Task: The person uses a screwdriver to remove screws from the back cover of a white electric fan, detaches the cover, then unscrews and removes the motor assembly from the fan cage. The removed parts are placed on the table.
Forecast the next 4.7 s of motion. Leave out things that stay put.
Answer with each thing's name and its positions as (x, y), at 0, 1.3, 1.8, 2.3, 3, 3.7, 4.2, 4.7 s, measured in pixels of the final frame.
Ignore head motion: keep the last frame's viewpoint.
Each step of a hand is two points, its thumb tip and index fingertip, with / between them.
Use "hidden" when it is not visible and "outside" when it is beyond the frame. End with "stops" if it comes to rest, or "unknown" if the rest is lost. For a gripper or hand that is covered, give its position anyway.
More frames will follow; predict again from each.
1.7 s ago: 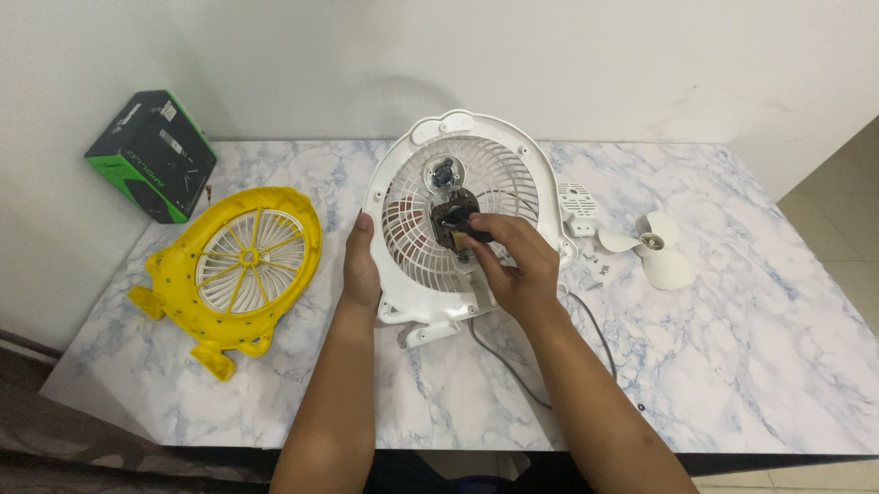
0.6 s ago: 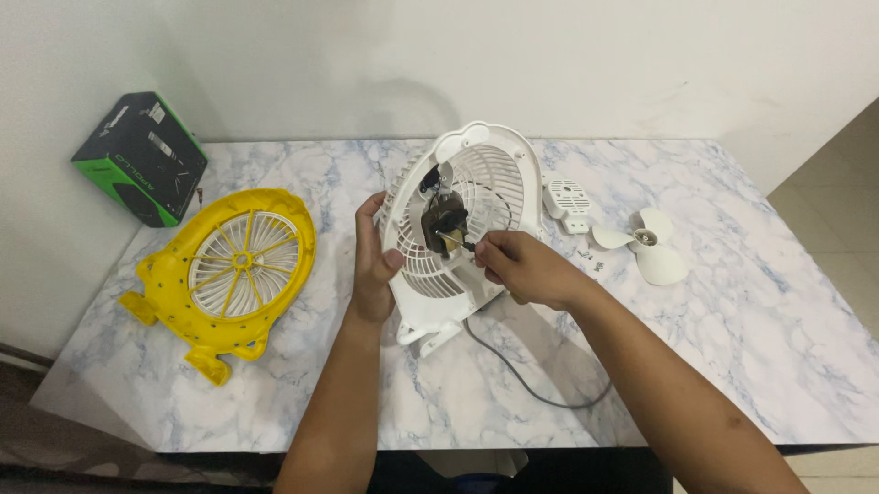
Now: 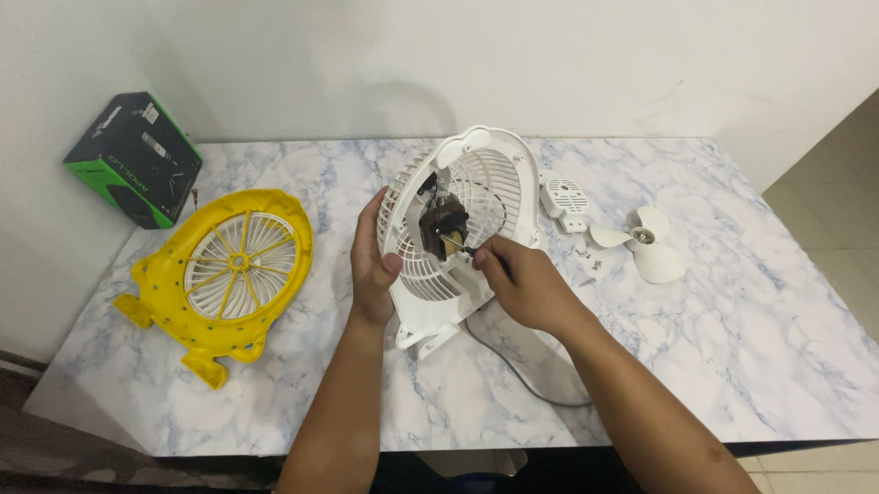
small black screwdriver: (467, 250) (477, 248) (465, 246) (467, 243) (476, 244) (486, 248) (470, 246) (468, 243)
left hand: (392, 257)/(388, 191) (390, 251)/(391, 193) (401, 261)/(392, 192) (411, 269)/(391, 193) stops
right hand: (481, 254)/(481, 266) (469, 249)/(475, 247) (466, 244)/(480, 258) (461, 251)/(478, 255) (467, 245)/(473, 245) (472, 251)/(473, 260) (474, 253)/(480, 263) (477, 243)/(481, 270)

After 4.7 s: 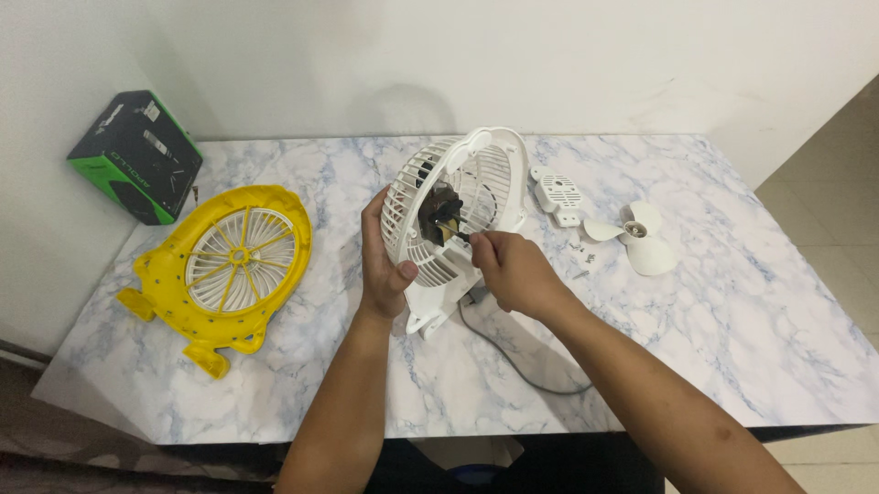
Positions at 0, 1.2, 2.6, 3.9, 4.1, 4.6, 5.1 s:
small black screwdriver: (466, 237) (475, 242) (479, 246) (484, 245) (470, 239) (473, 240) (492, 250)
right hand: (474, 237)/(478, 265) (468, 247)/(478, 245) (469, 252)/(477, 242) (470, 254)/(476, 236) (478, 246)/(484, 243) (485, 240)/(480, 241) (483, 251)/(477, 242)

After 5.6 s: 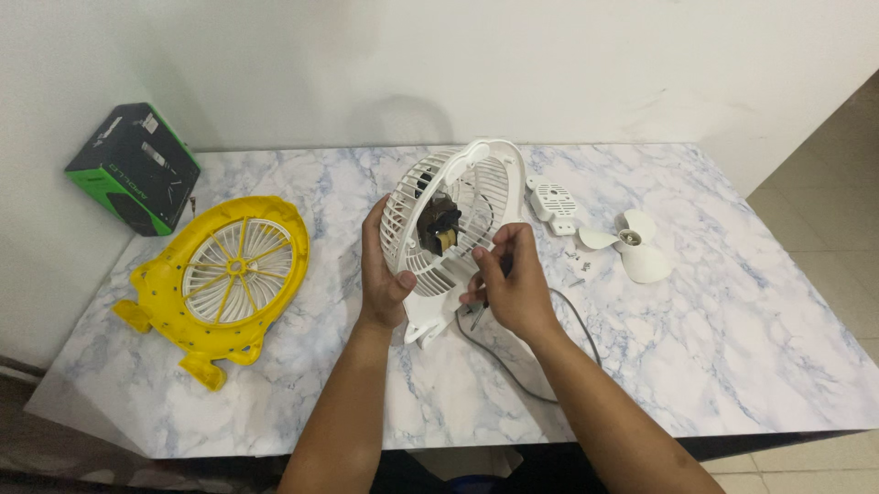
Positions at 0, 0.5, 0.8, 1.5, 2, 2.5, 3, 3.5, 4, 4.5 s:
dark metal fan motor: (438, 225) (440, 223) (438, 221) (440, 224) (441, 226) (444, 229) (447, 234) (453, 253) (456, 248) (460, 240)
left hand: (411, 273)/(390, 197) (412, 276)/(391, 197) (412, 276)/(393, 197) (411, 275)/(390, 196) (411, 273)/(390, 197) (410, 275)/(391, 197) (412, 275)/(390, 197) (410, 275)/(388, 197) (408, 273)/(389, 197) (373, 251)/(377, 202)
right hand: (479, 251)/(494, 247) (439, 242)/(449, 234) (443, 242)/(443, 230) (446, 246)/(450, 235) (446, 248)/(451, 236) (445, 246)/(455, 239) (451, 254)/(451, 242) (444, 274)/(456, 274) (449, 267)/(469, 259) (450, 266)/(471, 235)

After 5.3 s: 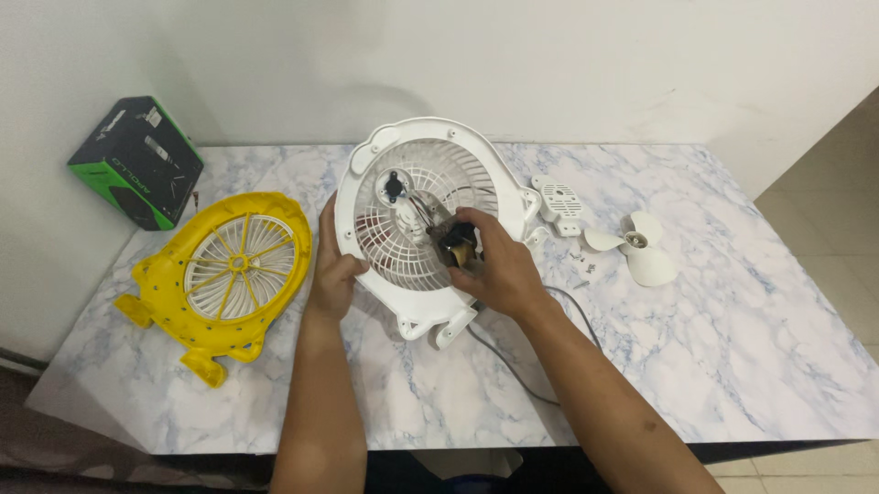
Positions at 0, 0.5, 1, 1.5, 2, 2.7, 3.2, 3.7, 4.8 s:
white fan cage: (431, 222) (412, 241) (407, 246) stops
dark metal fan motor: (455, 242) (437, 247) (440, 250) (441, 253) (443, 253) (437, 255) stops
left hand: (355, 268)/(345, 197) (386, 299)/(355, 243) (343, 271)/(272, 254) (400, 231)/(423, 214) (423, 241)/(440, 232) (420, 242)/(435, 234) stops
right hand: (452, 272)/(462, 212) (440, 276)/(443, 233) (441, 285)/(452, 230) (439, 284)/(464, 238) (440, 284)/(467, 236) (450, 263)/(450, 250) (453, 265)/(451, 246) (449, 266)/(450, 253) (456, 263)/(460, 250)

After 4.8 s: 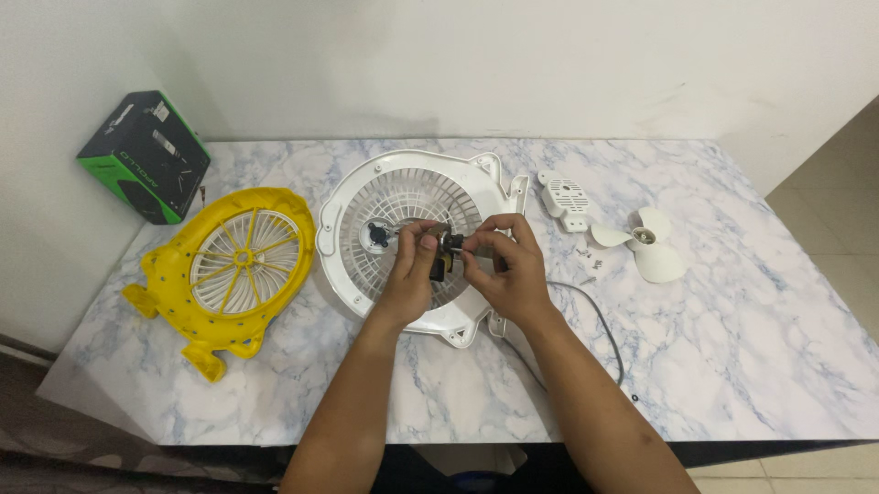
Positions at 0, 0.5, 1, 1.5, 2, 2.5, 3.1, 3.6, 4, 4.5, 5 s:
small black screwdriver: (500, 262) (493, 263) (495, 264) (502, 257) (556, 256) (594, 254) (537, 246) (522, 255) (536, 244) stops
right hand: (464, 258)/(468, 245) (462, 257)/(461, 242) (459, 254)/(463, 245) (471, 251)/(472, 238) (578, 248)/(579, 240) (586, 267)/(587, 255) (546, 258)/(525, 238) (533, 248)/(522, 227) (449, 255)/(460, 227) stops

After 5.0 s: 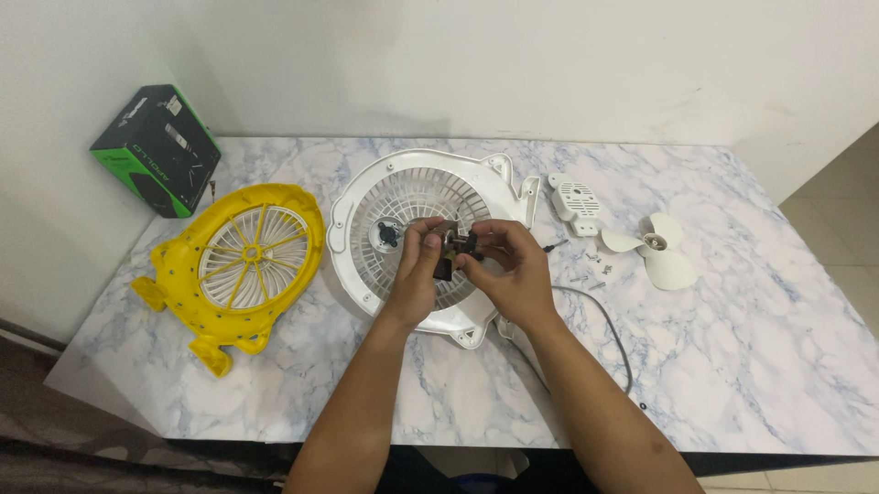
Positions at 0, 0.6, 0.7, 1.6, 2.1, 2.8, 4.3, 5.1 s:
left hand: (430, 235)/(443, 223) (428, 234)/(443, 223) (429, 234)/(444, 223) (432, 236)/(443, 219) (437, 237)/(437, 215) (425, 235)/(424, 225) (427, 236)/(433, 227) (430, 236)/(448, 217)

